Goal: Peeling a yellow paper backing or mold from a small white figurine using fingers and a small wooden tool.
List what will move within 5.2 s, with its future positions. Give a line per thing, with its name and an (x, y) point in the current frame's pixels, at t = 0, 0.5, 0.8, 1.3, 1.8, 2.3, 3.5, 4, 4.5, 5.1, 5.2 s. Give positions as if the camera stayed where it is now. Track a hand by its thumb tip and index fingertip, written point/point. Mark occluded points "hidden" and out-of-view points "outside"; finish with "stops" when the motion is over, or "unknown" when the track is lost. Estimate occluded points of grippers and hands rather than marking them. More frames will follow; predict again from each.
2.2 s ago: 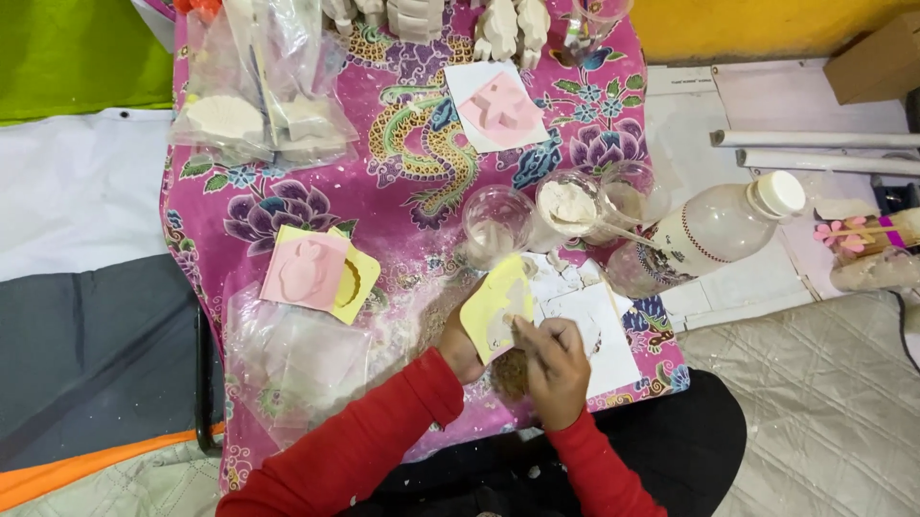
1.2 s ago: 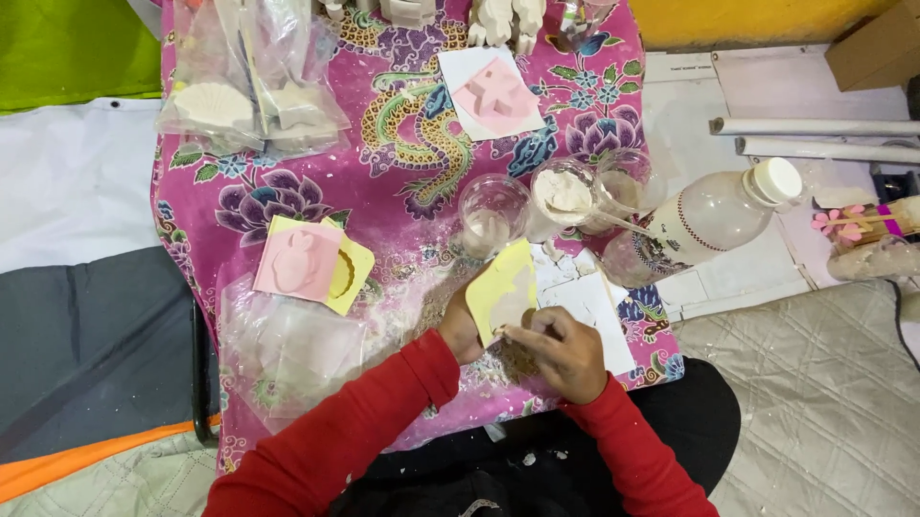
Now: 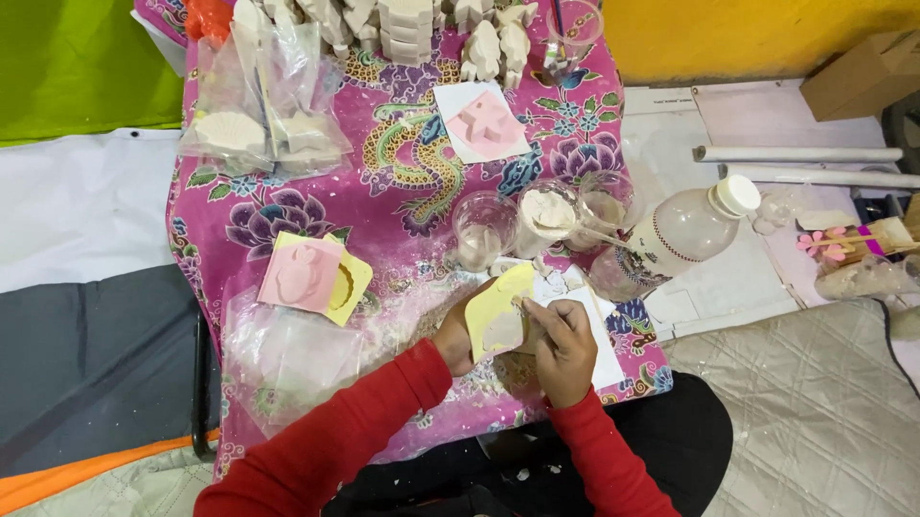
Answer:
small flat wooden stick: (520, 302) (542, 288) (528, 293) (513, 303) (518, 303) (502, 320) (548, 298) (527, 297) (468, 314) stops
right hand: (547, 316)/(532, 298) (547, 307)/(543, 292) (551, 308)/(533, 297) (538, 313)/(522, 307) (535, 321)/(522, 308) (524, 329)/(509, 316) (559, 318)/(548, 304) (553, 317)/(543, 292) (497, 356)/(497, 318) (506, 324)/(507, 313) (492, 323)/(495, 314)

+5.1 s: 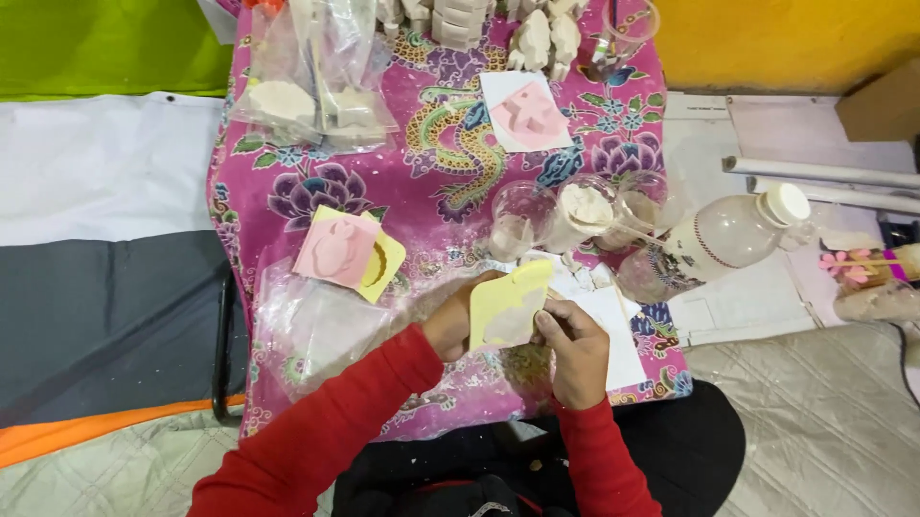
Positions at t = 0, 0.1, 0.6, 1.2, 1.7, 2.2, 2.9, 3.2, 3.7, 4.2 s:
yellow silicone mold: (507, 302) (494, 299) (489, 291) (483, 284) stops
small white plaster figurine: (513, 320) (497, 317) (493, 306) (484, 303) stops
left hand: (504, 276)/(521, 275) (487, 276)/(504, 277) (474, 275)/(497, 284) (470, 274)/(483, 282) (467, 275)/(474, 279) (461, 275)/(463, 280) (457, 274)/(454, 279) stops
right hand: (539, 314)/(540, 304) (525, 312)/(528, 303) (528, 307)/(527, 307) (533, 280)/(526, 267) (536, 268)/(525, 271) (541, 274)/(533, 289) (537, 272)/(530, 291) stops

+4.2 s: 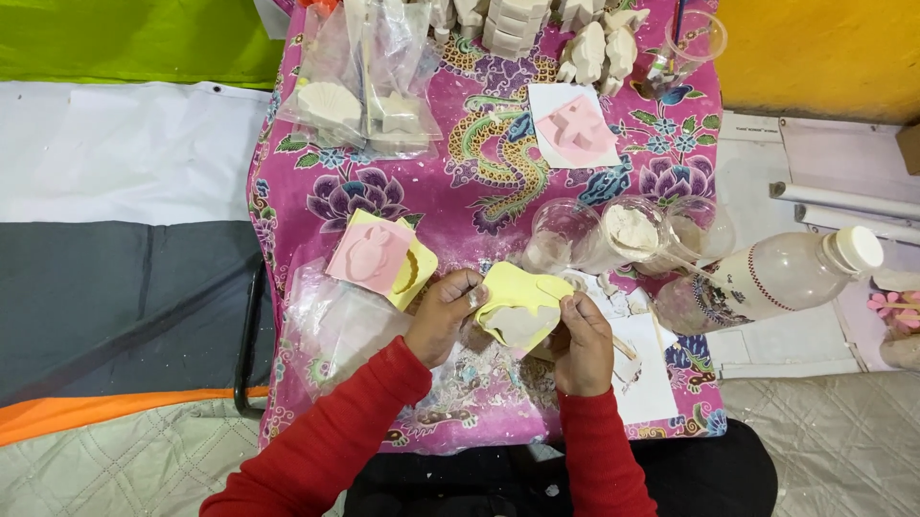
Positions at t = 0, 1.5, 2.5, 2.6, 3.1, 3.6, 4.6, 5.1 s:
yellow silicone mold: (522, 302) (530, 294) (521, 300) (521, 301) (516, 306) (512, 305) (547, 283) (534, 282)
small white plaster figurine: (517, 322) (505, 303) (494, 313) (493, 315) (490, 322) (486, 334) (503, 303) (485, 310)
left hand: (489, 289)/(489, 294) (501, 307)/(496, 276) (496, 323)/(500, 288) (497, 324)/(501, 288) (490, 326)/(504, 292) (483, 339)/(506, 297) (502, 306)/(512, 263) (499, 310)/(510, 270)
right hand: (570, 295)/(559, 309) (566, 301)/(559, 323) (555, 309)/(552, 325) (555, 310)/(552, 326) (550, 311)/(544, 326) (539, 320)/(522, 298) (577, 309)/(566, 318) (567, 299)/(554, 305)

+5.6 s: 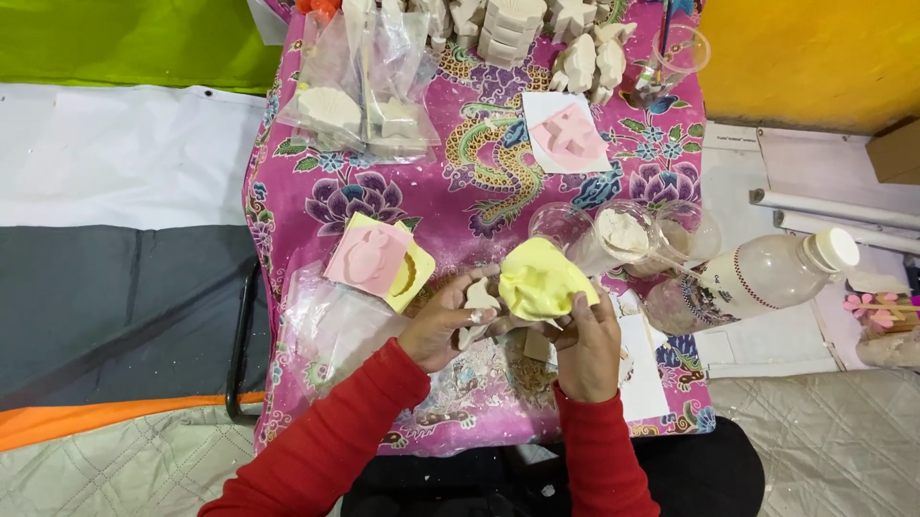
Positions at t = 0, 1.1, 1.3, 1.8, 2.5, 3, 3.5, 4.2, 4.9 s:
yellow silicone mold: (543, 281) (534, 300) (532, 300) (522, 274) (361, 243) (373, 252) stops
small flat wooden stick: (605, 335) (605, 335) (605, 335) (605, 335) (605, 335) (586, 327) (574, 321) (632, 318) (551, 320)
left hand: (495, 316)/(499, 271) (494, 307)/(491, 278) (494, 307)/(488, 279) (491, 295)/(488, 276) (460, 280)/(475, 279) (474, 275)/(486, 271) (479, 267)/(504, 263) (467, 271)/(492, 263) (467, 265)/(489, 254)
right hand: (588, 290)/(578, 284) (536, 327)/(569, 296) (550, 320)/(561, 304) (538, 286)/(545, 286) (384, 281)/(377, 254) (530, 284)/(519, 264) (605, 353)/(605, 344) (629, 318)/(615, 309) (554, 344)/(559, 323)

